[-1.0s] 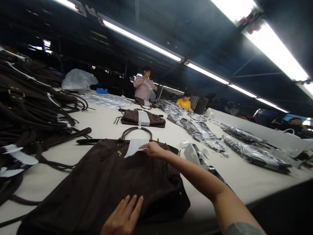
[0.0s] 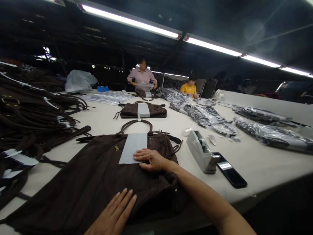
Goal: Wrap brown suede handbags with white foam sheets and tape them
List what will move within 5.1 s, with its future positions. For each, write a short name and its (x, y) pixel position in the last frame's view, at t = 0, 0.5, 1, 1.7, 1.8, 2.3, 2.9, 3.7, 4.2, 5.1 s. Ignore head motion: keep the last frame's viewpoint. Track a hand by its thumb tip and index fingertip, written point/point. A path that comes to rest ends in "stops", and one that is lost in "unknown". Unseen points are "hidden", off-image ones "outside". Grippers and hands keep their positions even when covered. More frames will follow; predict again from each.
white foam sheet: (134, 148) (136, 144) (135, 148) (135, 151) (136, 152) (137, 151) outside (133, 186) (132, 180) (132, 174)
brown suede handbag: (108, 183) (108, 183) (108, 183) (113, 175) (116, 174) stops
left hand: (114, 221)/(136, 204) (138, 155)/(142, 149) (138, 166)/(142, 157) (142, 191)/(144, 159) (140, 206)/(145, 163) (141, 202)/(147, 161) (139, 206)/(147, 163) (131, 160)/(129, 169) (128, 155)/(127, 160) (136, 155)/(128, 156)
right hand: (140, 166)/(133, 160) (140, 167)/(134, 164) (175, 157)/(168, 164) (170, 216)/(159, 203) (166, 229)/(160, 209) (171, 232)/(163, 214) outside (140, 181)/(149, 181) (136, 142)/(143, 148) (147, 163)/(149, 166)

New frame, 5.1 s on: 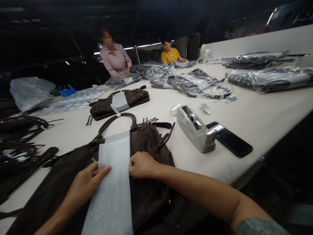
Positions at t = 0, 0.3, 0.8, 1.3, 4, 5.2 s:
white foam sheet: (112, 193) (111, 192) (113, 197) (117, 195) (122, 193) (123, 190)
left hand: (112, 167)/(107, 168) (113, 168)/(110, 165) (110, 161)/(100, 156) (127, 163)/(125, 150) (129, 166)/(125, 149) (128, 168)/(124, 151)
right hand: (131, 170)/(133, 174) (132, 171)/(135, 177) (135, 172)/(134, 177) (131, 172)/(134, 178) (111, 143)/(117, 145) (121, 152)/(130, 146)

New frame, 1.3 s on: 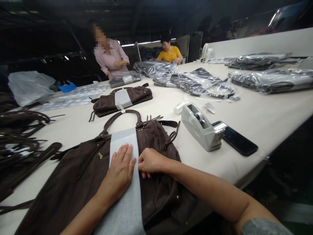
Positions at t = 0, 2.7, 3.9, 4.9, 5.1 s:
right hand: (138, 168)/(142, 174) (120, 139)/(126, 140) (127, 148)/(137, 142) (208, 123)/(210, 127) (209, 122)/(212, 125)

